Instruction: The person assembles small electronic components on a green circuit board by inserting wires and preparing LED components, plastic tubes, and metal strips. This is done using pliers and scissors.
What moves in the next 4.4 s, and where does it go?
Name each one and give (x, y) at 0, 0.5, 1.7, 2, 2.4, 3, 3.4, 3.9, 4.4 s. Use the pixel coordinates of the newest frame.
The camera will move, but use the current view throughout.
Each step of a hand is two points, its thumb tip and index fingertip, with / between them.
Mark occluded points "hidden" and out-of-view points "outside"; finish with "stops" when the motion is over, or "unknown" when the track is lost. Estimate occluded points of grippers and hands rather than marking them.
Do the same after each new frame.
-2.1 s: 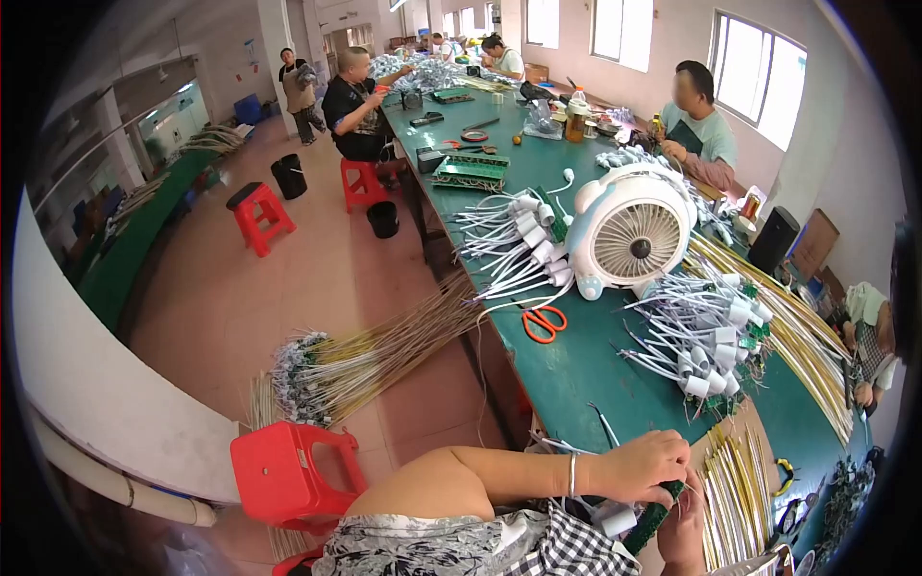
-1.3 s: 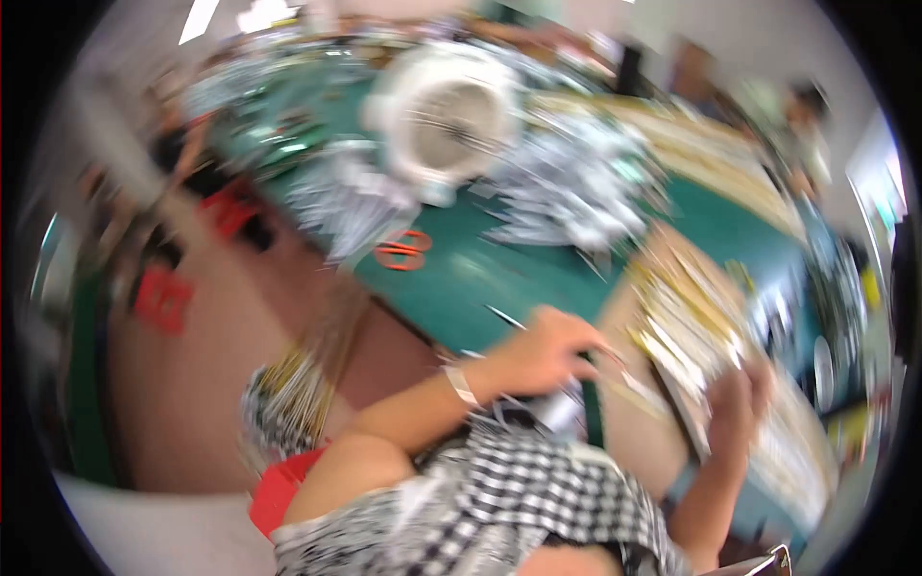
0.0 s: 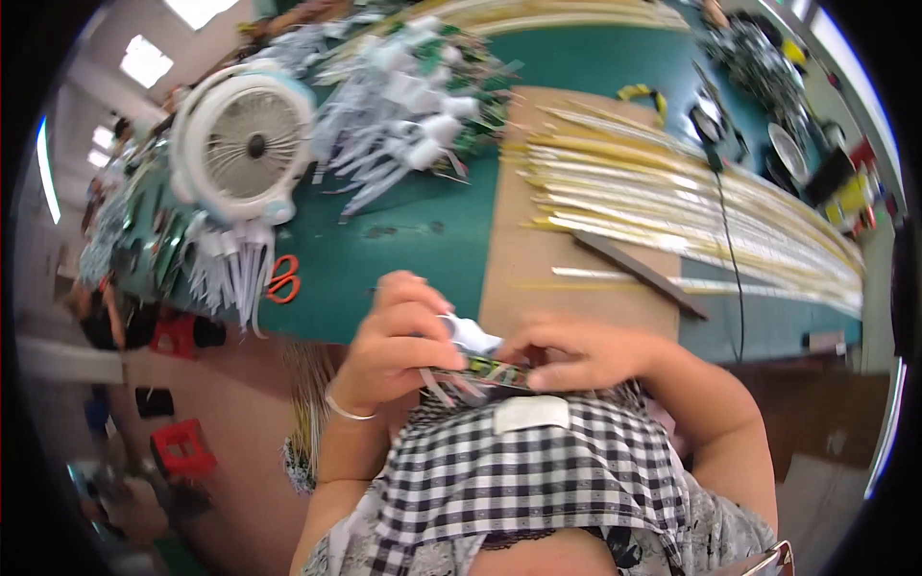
green circuit board strip with white sockets and wires: (475, 370) (530, 339) (527, 327) (534, 328) (549, 332) (503, 338) (500, 355) (502, 365) (494, 370)
left hand: (463, 380)/(462, 366) (520, 362)/(515, 346) (519, 304)/(509, 269) (519, 320)/(514, 287) (520, 309)/(507, 270) (493, 292)/(489, 269) (485, 327)/(484, 293) (484, 351)/(481, 331) (478, 357)/(475, 337)
right hand: (529, 386)/(504, 363) (553, 325)/(542, 316) (625, 251)/(613, 243) (589, 334)/(563, 294) (590, 328)/(578, 296) (551, 337)/(549, 277) (628, 275)/(616, 284) (544, 374)/(539, 367) (527, 374)/(517, 364)

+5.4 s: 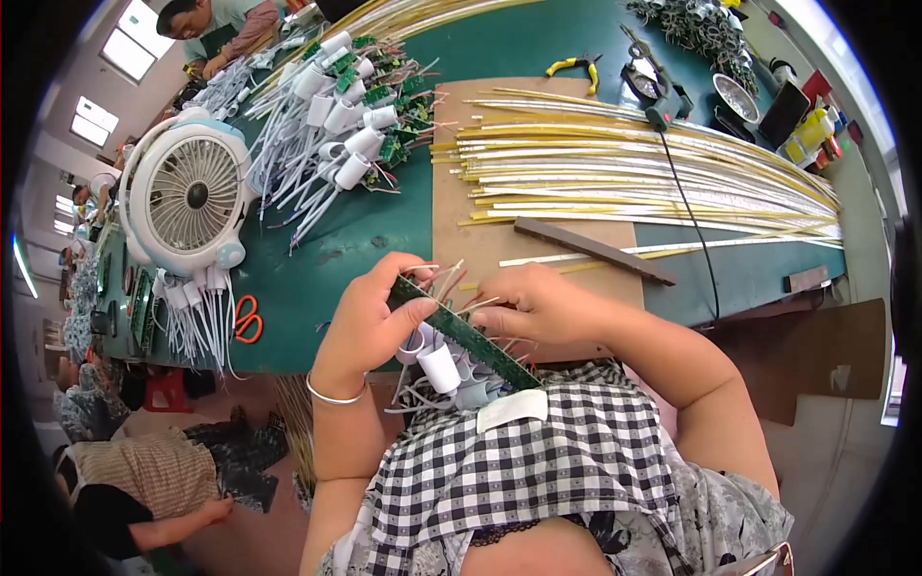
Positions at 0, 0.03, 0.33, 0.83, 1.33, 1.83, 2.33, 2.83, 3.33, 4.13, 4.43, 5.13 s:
green circuit board strip with white sockets and wires: (455, 343) (455, 341) (444, 351) (443, 364) (439, 356) (433, 347) (486, 323) (473, 324) (483, 317) (455, 351) (468, 340) (430, 302)
left hand: (435, 307)/(425, 274) (436, 306)/(424, 272) (413, 319)/(401, 288) (400, 335)/(388, 311) (398, 329)/(389, 301) (380, 315)/(368, 286) (461, 289)/(467, 257) (457, 285)/(457, 259) (457, 290)/(455, 261) (413, 301)/(409, 275) (427, 284)/(424, 261) (365, 255)/(354, 235)
right hand: (485, 322)/(494, 312) (479, 326)/(489, 314) (505, 366)/(479, 327) (559, 287)/(552, 285) (501, 343)/(491, 333) (502, 376)/(478, 346) (547, 364)/(532, 360) (610, 295)/(587, 288) (542, 337)/(533, 322) (550, 404)/(523, 380) (543, 367)/(543, 375) (530, 311)/(516, 307)

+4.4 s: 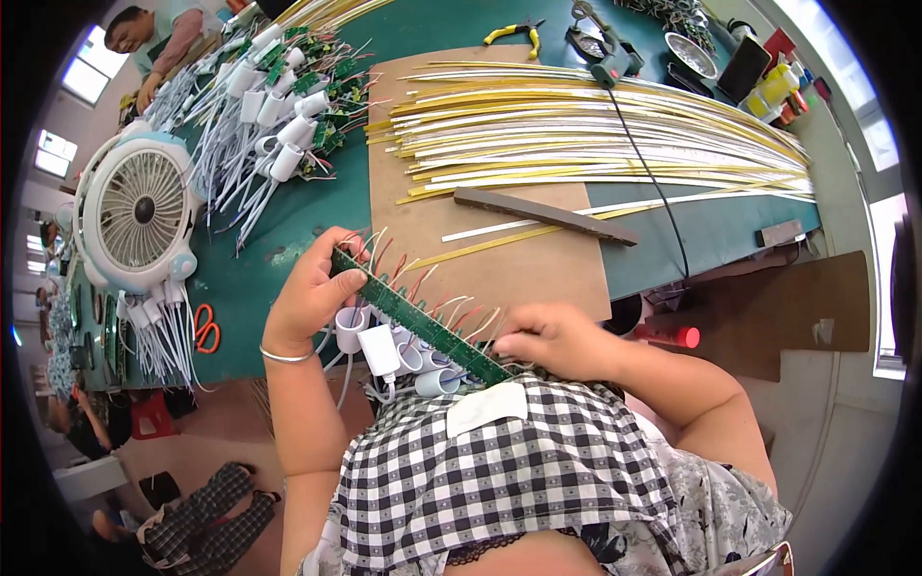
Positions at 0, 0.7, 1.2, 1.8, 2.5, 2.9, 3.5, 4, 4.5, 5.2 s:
green circuit board strip with white sockets and wires: (413, 328) (373, 289) (363, 248) (423, 215) (379, 221) (400, 231) (385, 210) (380, 202) (330, 216) (361, 207)
left hand: (364, 274)/(360, 250) (296, 253)/(285, 233) (280, 218)/(265, 198) (377, 187)/(361, 160) (335, 188)/(313, 157) (346, 214)/(342, 187) (299, 207)/(301, 198) (337, 206)/(337, 179) (266, 218)/(289, 176) (329, 195)/(330, 167)
right hand: (497, 349)/(500, 356) (474, 291)/(461, 287) (469, 233)/(436, 211) (477, 141)/(444, 119) (403, 183)/(389, 158) (515, 181)/(508, 130) (480, 180)/(470, 154) (395, 176)/(416, 175) (343, 186)/(342, 196) (364, 184)/(355, 170)

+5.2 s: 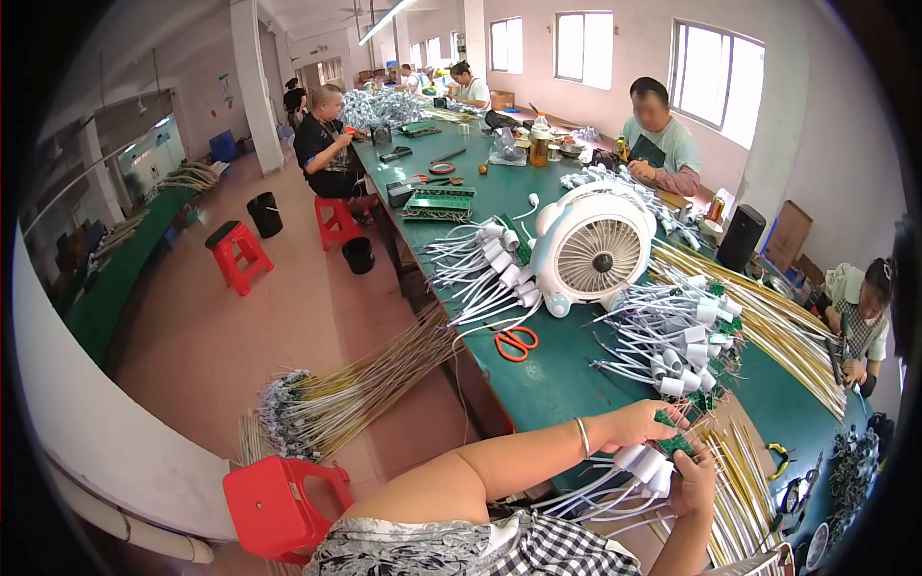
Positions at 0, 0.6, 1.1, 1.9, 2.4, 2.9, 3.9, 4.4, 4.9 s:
green circuit board strip with white sockets and wires: (660, 449) (665, 461) (646, 465) (623, 442) (719, 296) (707, 329) hidden hidden hidden
short green circuit board piece with four white sockets: hidden hidden (712, 468) (712, 468) (712, 468) (712, 468) (711, 478) (705, 477) (694, 482)
left hand: (675, 434)/(688, 423) (681, 448)/(684, 442) (665, 447)/(673, 442) (663, 412)/(673, 411) (754, 288)/(762, 269) (735, 274)/(737, 262) (711, 442)/(709, 436) (705, 448)/(713, 447) (700, 451)/(709, 455)
right hand: (681, 449)/(683, 435) (676, 460)/(680, 438) (663, 455)/(665, 446) (649, 419)/(643, 419) (741, 271)/(732, 269) (763, 313)/(768, 327) (706, 474)/(710, 467) (701, 458)/(703, 453) (687, 464)/(690, 454)

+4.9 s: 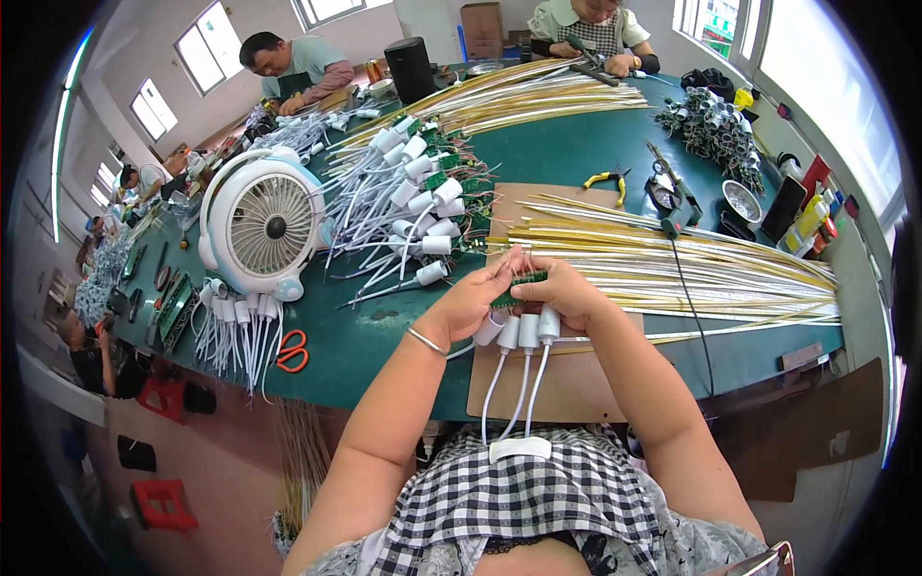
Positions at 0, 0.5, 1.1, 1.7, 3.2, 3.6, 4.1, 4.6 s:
short green circuit board piece with four white sockets: (519, 310) (412, 177) hidden hidden hidden hidden hidden hidden
green circuit board strip with white sockets and wires: hidden hidden (224, 302) (233, 299) (331, 424) (431, 393) (505, 403) (507, 399)
left hand: (509, 269)/(527, 259) (453, 120)/(435, 82) (409, 101)/(397, 81) (254, 295)/(236, 280) (275, 411)/(244, 392) (381, 369)/(387, 334) (452, 372)/(402, 286) (467, 379)/(430, 304)
right hand: (511, 290)/(506, 278) (421, 133)/(419, 128) (418, 196)/(411, 165) (444, 247)/(439, 235) (444, 451)/(388, 377) (482, 437)/(466, 356) (473, 362)/(452, 366) (472, 359)/(467, 371)

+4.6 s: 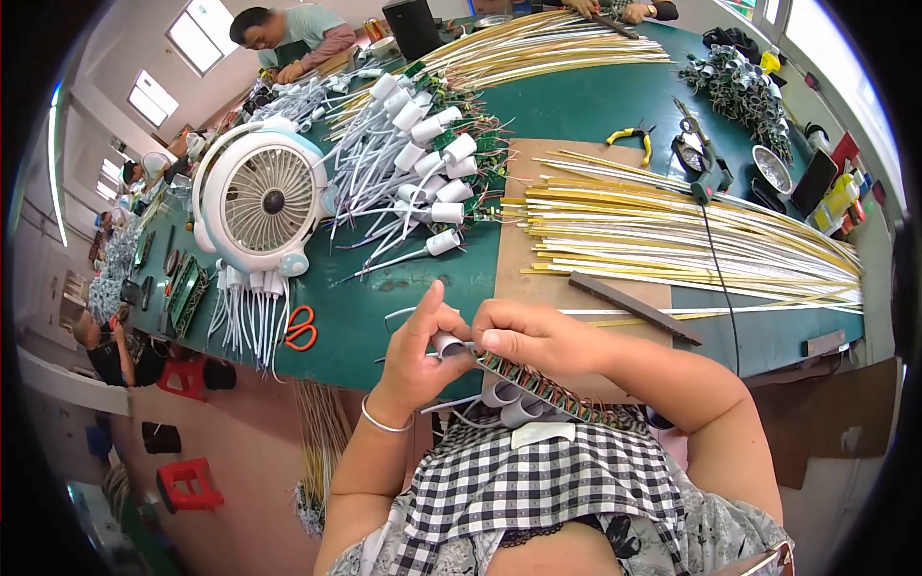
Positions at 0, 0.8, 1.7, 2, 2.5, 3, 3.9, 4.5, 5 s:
green circuit board strip with white sockets and wires: (521, 384) (526, 388) (539, 374) (542, 379) (550, 381) (550, 387) (550, 368) (552, 356) (536, 347)
left hand: (479, 356)/(435, 277) (479, 372)/(464, 366) (493, 342)/(502, 334) (500, 357)/(504, 333) (491, 357)/(497, 351) (499, 364)/(503, 351) (499, 354)/(493, 333) (505, 334)/(502, 320) (475, 332)/(472, 315)
right hand: (482, 340)/(478, 349) (520, 349)/(509, 337) (533, 330)/(498, 340) (527, 368)/(521, 357) (565, 324)/(518, 347) (547, 376)/(557, 387) (591, 323)/(590, 319) (599, 259)/(601, 258) (625, 274)/(604, 265)

